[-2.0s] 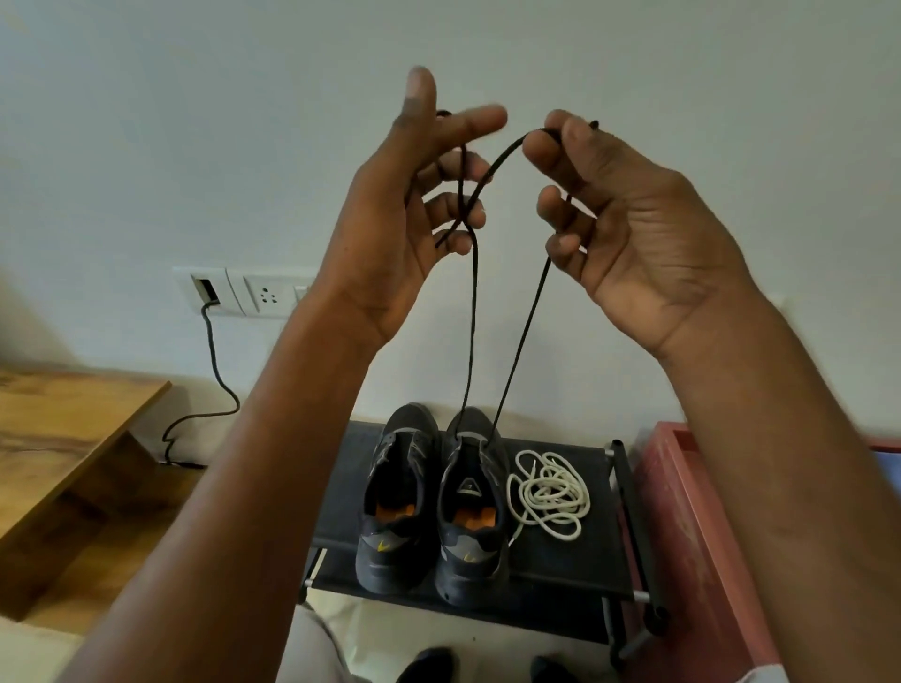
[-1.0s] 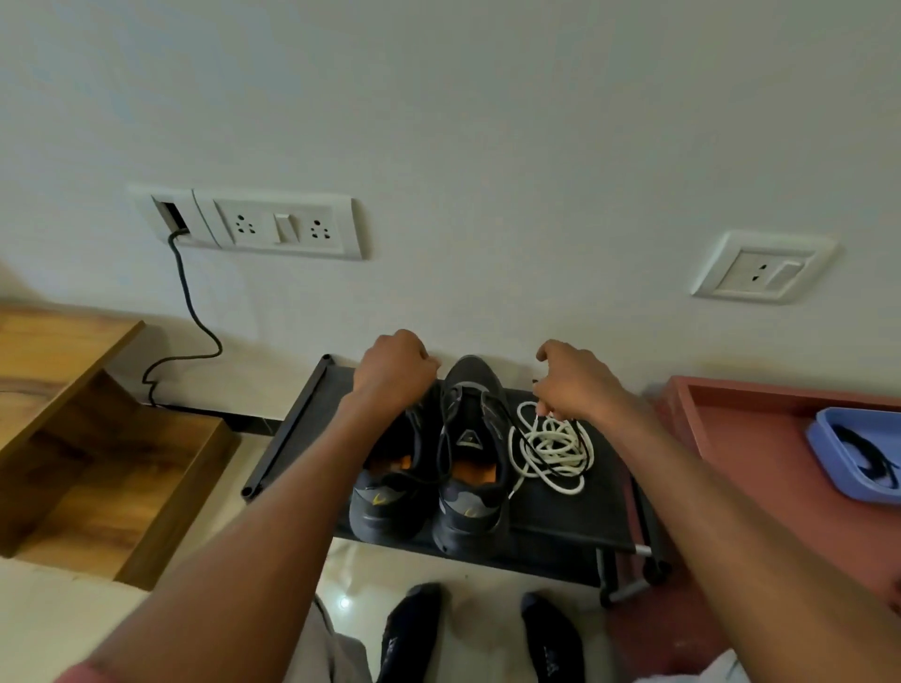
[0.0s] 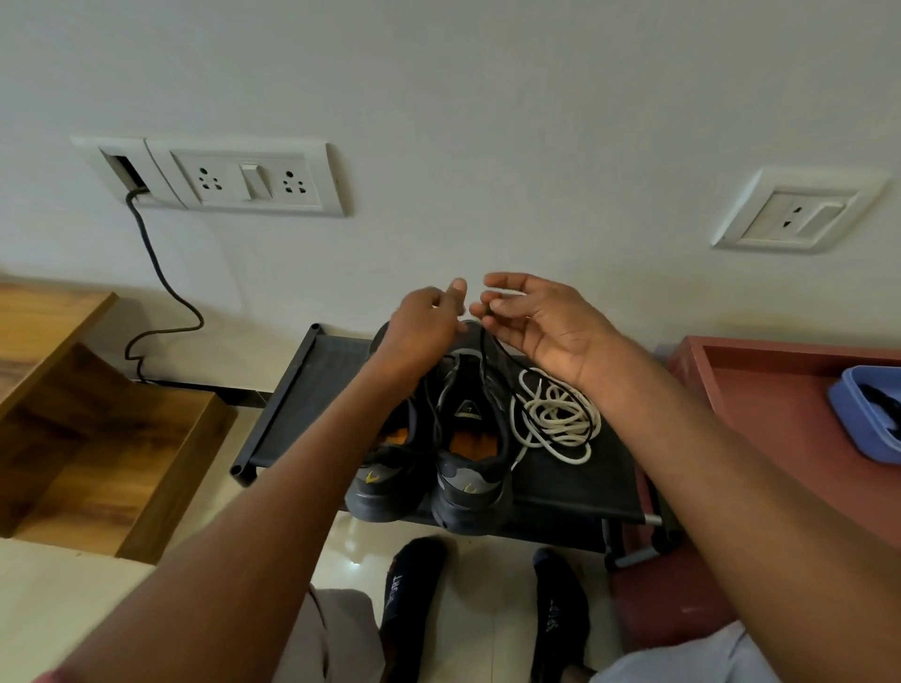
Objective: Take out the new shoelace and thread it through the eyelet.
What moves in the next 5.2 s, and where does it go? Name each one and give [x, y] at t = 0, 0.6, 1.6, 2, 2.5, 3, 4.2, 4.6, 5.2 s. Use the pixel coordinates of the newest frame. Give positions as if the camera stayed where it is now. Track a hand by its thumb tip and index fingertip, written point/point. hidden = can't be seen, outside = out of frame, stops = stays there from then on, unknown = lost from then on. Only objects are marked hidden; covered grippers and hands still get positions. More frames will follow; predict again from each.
black shoelace: [479, 335] [470, 346] [458, 358] [456, 360] [454, 362] [463, 360] [445, 262] [441, 282] [373, 335]
left hand: [464, 282]/[472, 319] [476, 295]/[471, 340] [469, 385]/[449, 384] [452, 383]/[449, 381] [427, 360]/[441, 374] [446, 328]/[437, 343] [428, 273]/[444, 279] [428, 232]/[442, 246] [360, 298]/[373, 309]
right hand: [494, 314]/[487, 287] [481, 339]/[473, 327] [474, 356]/[471, 350] [469, 364]/[464, 362] [461, 360]/[464, 363] [475, 379]/[461, 367] [465, 259]/[455, 254] [457, 342]/[444, 333] [460, 340]/[442, 348]

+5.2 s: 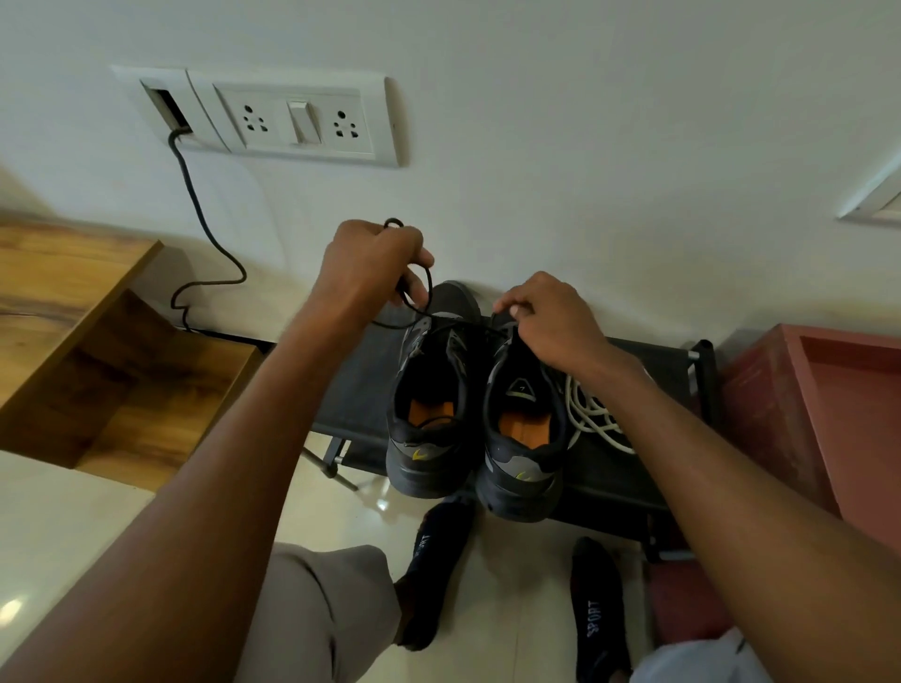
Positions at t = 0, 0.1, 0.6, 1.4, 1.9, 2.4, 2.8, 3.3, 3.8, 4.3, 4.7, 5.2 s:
black shoelace: [427, 303] [427, 312] [489, 312] [483, 287] [460, 265] [463, 322] [516, 225] [472, 288] [523, 295] [540, 272] [509, 324] [525, 338]
left hand: [415, 260]/[427, 273] [425, 287]/[431, 302] [476, 296]/[488, 282] [459, 258]/[475, 231] [415, 205]/[432, 189] [420, 276]/[437, 276] [471, 218]/[496, 281] [384, 230]/[403, 219] [487, 319]/[479, 343] [521, 279]/[525, 296] [530, 279]/[528, 288] [520, 328]/[521, 329]
right hand: [516, 311]/[496, 319] [500, 325]/[489, 334] [511, 311]/[499, 321] [507, 322]/[494, 315] [513, 314]/[497, 312] [479, 335]/[492, 336] [541, 230]/[528, 244] [585, 334]/[597, 357] [555, 247]/[536, 265] [579, 273]/[561, 269] [540, 341]/[527, 339] [536, 355]/[556, 354]

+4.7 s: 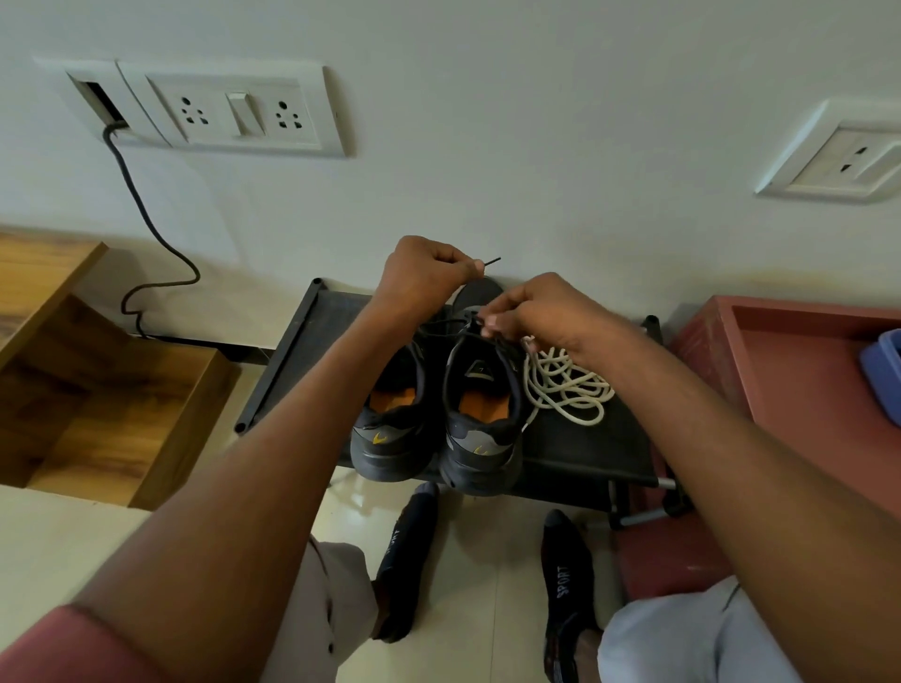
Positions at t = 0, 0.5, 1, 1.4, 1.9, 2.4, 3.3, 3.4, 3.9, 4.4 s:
black shoelace: [462, 307] [479, 321] [503, 325] [500, 328] [499, 332] [499, 334] [501, 322] [499, 320] [547, 233] [530, 209]
left hand: [479, 263]/[478, 271] [475, 311]/[475, 312] [487, 320]/[492, 321] [485, 326]/[486, 328] [487, 333]/[488, 333] [484, 329]/[480, 330] [490, 318]/[496, 330] [491, 315]/[494, 328] [524, 259]/[529, 264] [508, 196]/[504, 220]
right hand: [493, 322]/[480, 321] [490, 337]/[510, 335] [522, 341]/[523, 331] [516, 343]/[519, 334] [513, 342]/[517, 335] [512, 345]/[516, 337] [508, 323]/[512, 325] [506, 320]/[511, 330] [584, 172]/[571, 179] [573, 193]/[556, 176]

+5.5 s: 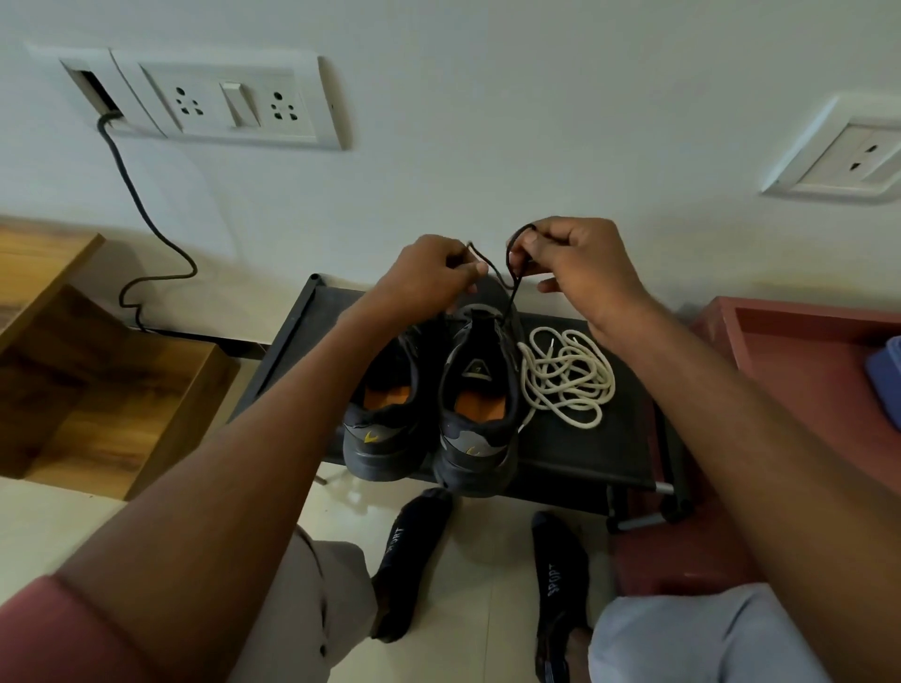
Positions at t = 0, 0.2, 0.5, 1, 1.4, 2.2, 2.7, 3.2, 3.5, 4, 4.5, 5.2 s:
black shoelace: [505, 276] [498, 252] [504, 278] [491, 271] [469, 276] [467, 323] [463, 326] [461, 321] [458, 310] [476, 312] [478, 321] [428, 247]
left hand: [479, 263]/[476, 272] [459, 253]/[464, 259] [467, 239]/[465, 239] [463, 243]/[463, 249] [447, 253]/[453, 260] [461, 340]/[449, 341] [464, 339]/[455, 341] [448, 318]/[450, 330] [455, 288]/[451, 300] [475, 315]/[442, 327] [465, 317]/[450, 327] [396, 174]/[409, 199]
right hand: [532, 234]/[513, 247] [553, 206]/[533, 211] [552, 269]/[552, 221] [497, 295]/[489, 266] [482, 283]/[476, 280] [473, 325]/[470, 319] [466, 333]/[474, 326] [483, 329]/[476, 333] [472, 347]/[473, 326] [506, 297]/[496, 293] [492, 331]/[507, 342] [501, 272]/[488, 266]

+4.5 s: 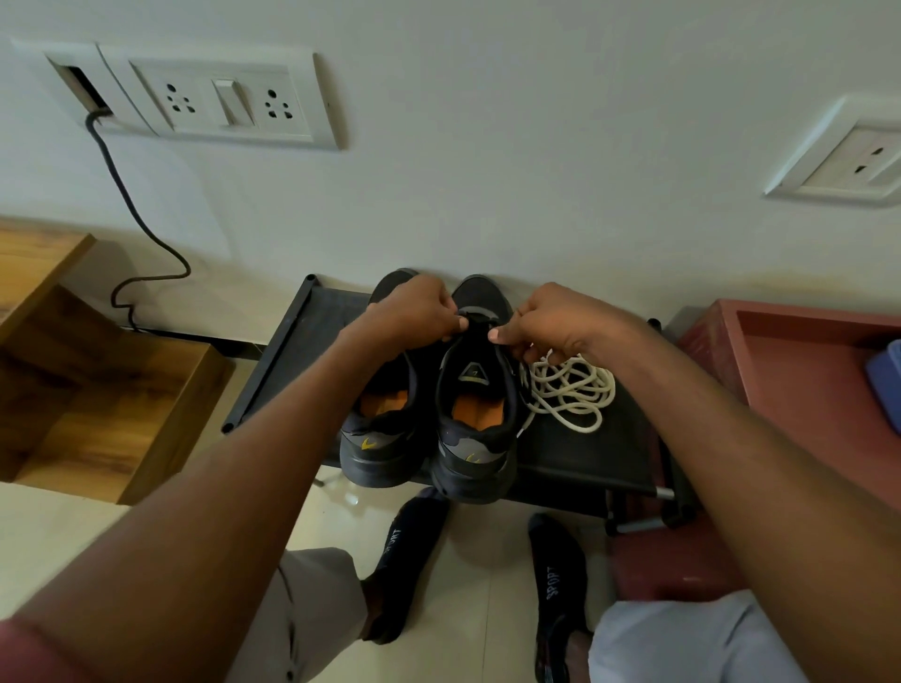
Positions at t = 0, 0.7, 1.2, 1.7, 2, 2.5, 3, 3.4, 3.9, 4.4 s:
black shoelace: [477, 324] [426, 250] [428, 265] [412, 316] [396, 313] [466, 236] [496, 265] [492, 269] [476, 297] [469, 312]
left hand: [464, 320]/[449, 330] [394, 175]/[407, 201] [381, 188]/[397, 212] [406, 310]/[351, 351] [379, 282]/[326, 314] [378, 164]/[433, 209] [500, 265]/[502, 300] [447, 327]/[437, 346] [491, 254]/[496, 271] [454, 282]/[462, 278]
right hand: [491, 335]/[507, 345] [501, 275]/[488, 269] [457, 289]/[456, 287] [452, 300]/[429, 299] [441, 305]/[424, 314] [478, 181]/[456, 215] [520, 212]/[490, 246] [539, 216]/[529, 204] [506, 253]/[507, 238] [515, 331]/[500, 312]

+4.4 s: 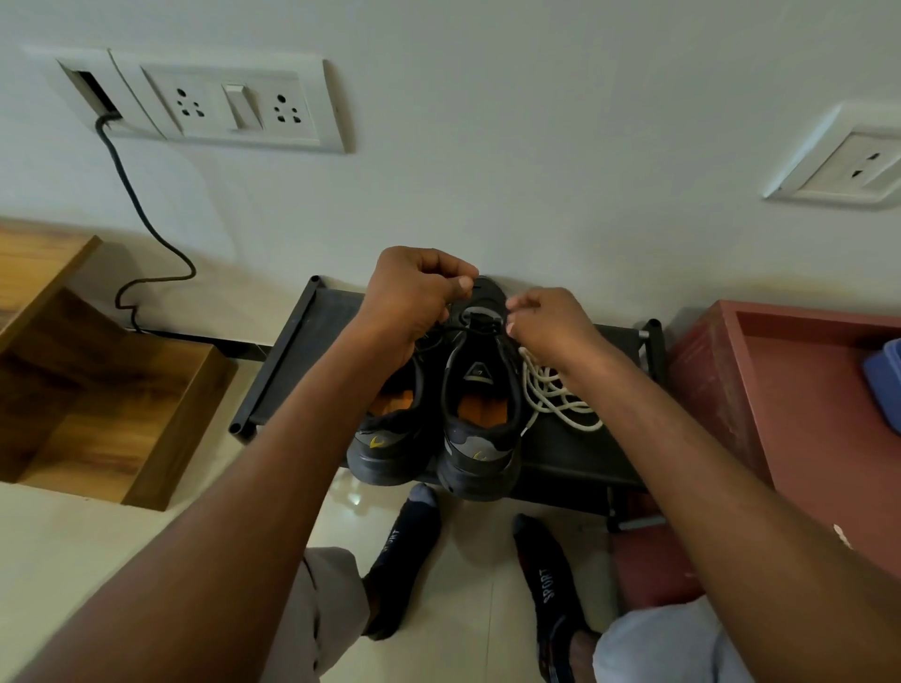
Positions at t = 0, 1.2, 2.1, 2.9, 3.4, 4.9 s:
black shoelace: [476, 313] [508, 328] [508, 329] [564, 258] [535, 213] [484, 319]
left hand: [461, 283]/[469, 280] [495, 326]/[480, 300] [490, 331]/[486, 309] [543, 275]/[553, 286] [526, 259]/[533, 253] [451, 292]/[435, 306]
right hand: [520, 332]/[505, 313] [525, 350]/[519, 332] [521, 333]/[518, 334] [615, 198]/[620, 190] [560, 205]/[544, 194] [527, 326]/[499, 314]

